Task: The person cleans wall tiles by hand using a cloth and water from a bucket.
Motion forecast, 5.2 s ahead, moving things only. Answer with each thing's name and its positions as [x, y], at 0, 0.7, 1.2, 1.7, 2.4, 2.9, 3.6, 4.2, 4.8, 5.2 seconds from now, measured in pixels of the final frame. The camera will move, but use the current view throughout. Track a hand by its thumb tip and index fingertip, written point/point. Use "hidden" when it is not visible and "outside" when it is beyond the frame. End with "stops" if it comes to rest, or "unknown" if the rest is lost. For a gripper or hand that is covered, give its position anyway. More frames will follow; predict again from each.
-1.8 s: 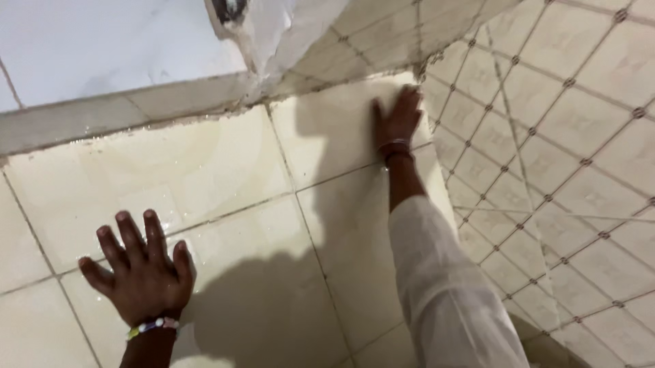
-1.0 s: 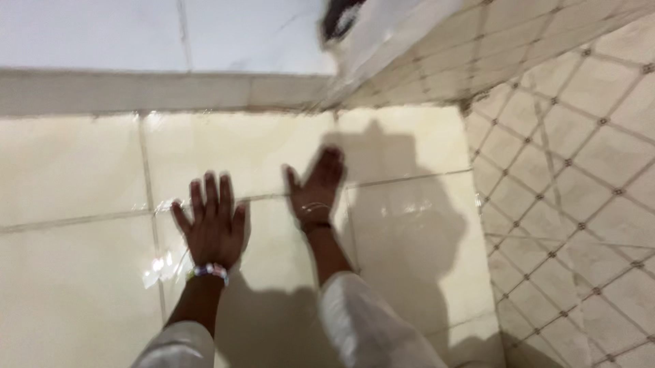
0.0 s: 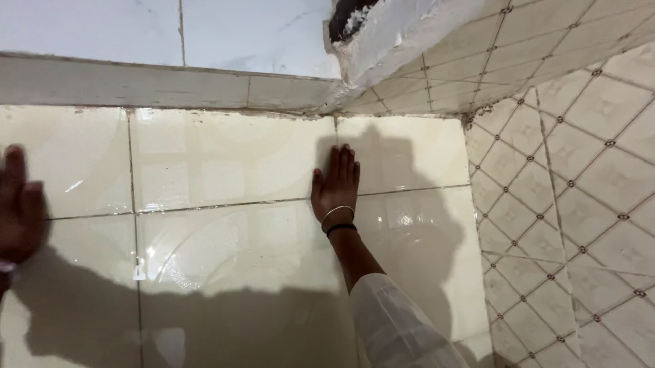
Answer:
left hand: [71, 180]/[57, 148] [75, 164]/[58, 129] [346, 233]/[344, 202] [145, 233]/[126, 201] [46, 282]/[30, 244] [37, 309]/[30, 262] outside outside unknown
right hand: [319, 171]/[339, 148] [318, 171]/[336, 148] [352, 212]/[360, 188] [348, 213]/[358, 189] [174, 246]/[222, 207] [321, 264]/[350, 242] [286, 314]/[316, 283] outside unknown

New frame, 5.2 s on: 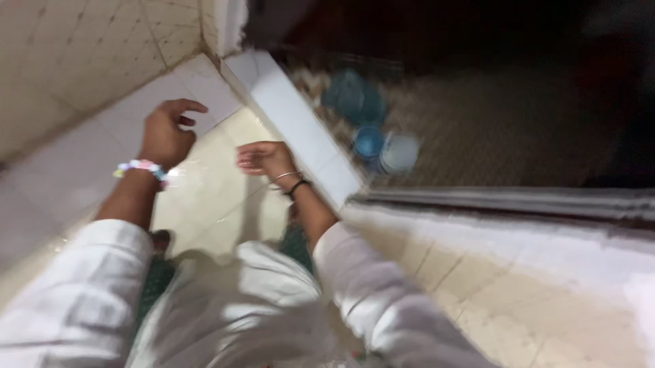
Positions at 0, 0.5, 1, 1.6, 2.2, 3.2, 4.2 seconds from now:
left hand: [185, 139]/[201, 114] [155, 209]/[165, 203] [182, 302]/[194, 290] [194, 266]/[200, 258] [189, 235]/[186, 230] [184, 209]/[170, 203] [184, 209]/[169, 203]
right hand: [248, 155]/[237, 149] [231, 174]/[218, 153] [265, 285]/[243, 275] [276, 281]/[259, 287] [258, 248]/[241, 249] [245, 169]/[253, 154] [197, 146]/[200, 124]

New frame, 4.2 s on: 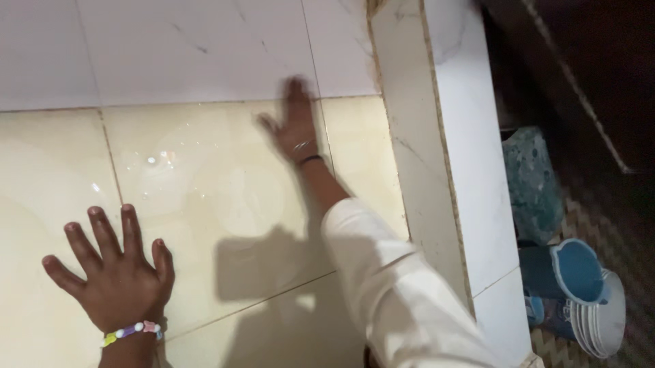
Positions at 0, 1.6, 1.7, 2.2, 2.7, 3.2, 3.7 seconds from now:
left hand: [155, 245]/[123, 208] [129, 247]/[92, 217] [119, 249]/[77, 218] [92, 258]/[25, 239] [90, 255]/[13, 246] [76, 267]/outside outside
right hand: [259, 117]/[289, 80] [240, 260]/[196, 236] [258, 319]/[202, 312] [177, 274]/[128, 257] [154, 214]/[114, 186] [143, 240]/[102, 207] [69, 150]/[34, 95]

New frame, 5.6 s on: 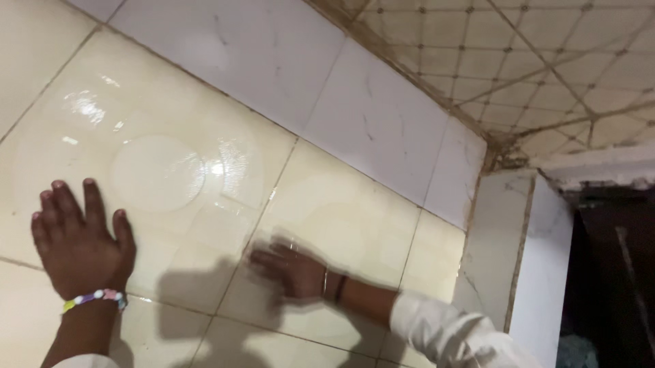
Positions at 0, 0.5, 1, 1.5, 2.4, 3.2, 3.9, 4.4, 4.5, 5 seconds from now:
left hand: [118, 214]/[83, 186] [310, 228]/[287, 183] [325, 236]/[299, 181] [318, 252]/[291, 196] [310, 259]/[289, 197] [259, 175]/[243, 152] [281, 193]/[256, 158] [309, 131]/[269, 104] stops
right hand: [274, 275]/[250, 247] [314, 182]/[319, 146] [315, 182]/[319, 146] [317, 183]/[324, 147] [309, 137]/[325, 104] [326, 152]/[338, 121] [375, 164]/[393, 143] [388, 159]/[420, 155] [337, 131]/[371, 117] [435, 164]/[463, 167]

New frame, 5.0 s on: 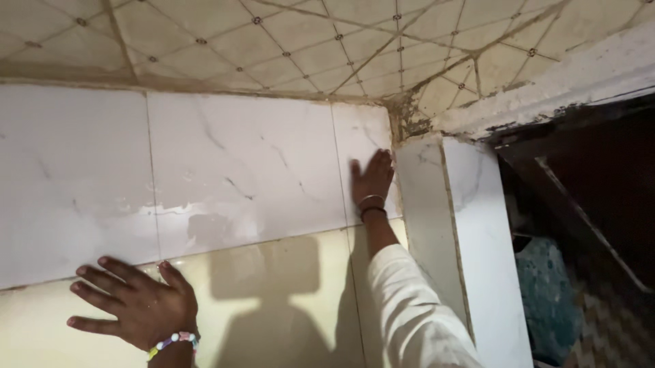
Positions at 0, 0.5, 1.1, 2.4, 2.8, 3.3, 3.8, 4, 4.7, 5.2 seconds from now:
left hand: [162, 262]/[95, 259] [138, 265]/[89, 255] [101, 249]/[28, 242] [93, 249]/[22, 243] [95, 256]/[27, 244] [99, 265]/[41, 247] outside outside outside outside
right hand: [345, 159]/[375, 146] [187, 180]/[197, 144] [217, 114]/[263, 98] [181, 110]/[234, 96] [59, 173]/[74, 126] [18, 221]/[9, 179] [147, 221]/[188, 195] outside/[13, 161] outside outside

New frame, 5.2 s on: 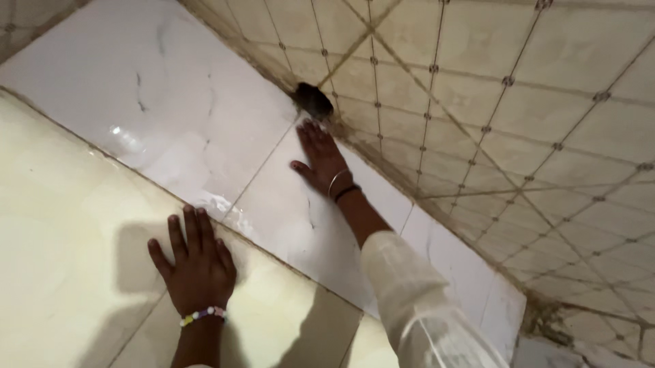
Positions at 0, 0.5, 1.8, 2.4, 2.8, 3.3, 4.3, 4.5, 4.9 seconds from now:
left hand: [218, 243]/[200, 212] [221, 247]/[200, 213] [163, 198]/[119, 171] [167, 200]/[121, 173] [164, 191]/[118, 163] [165, 195]/[137, 167] [248, 218]/[230, 185] stops
right hand: [287, 172]/[295, 135] [270, 161]/[279, 128] [135, 94]/[154, 51] [133, 49]/[165, 13] [224, 197]/[227, 156] [249, 193]/[252, 155] [297, 153]/[311, 124] [351, 180]/[382, 171] [293, 133]/[329, 129]

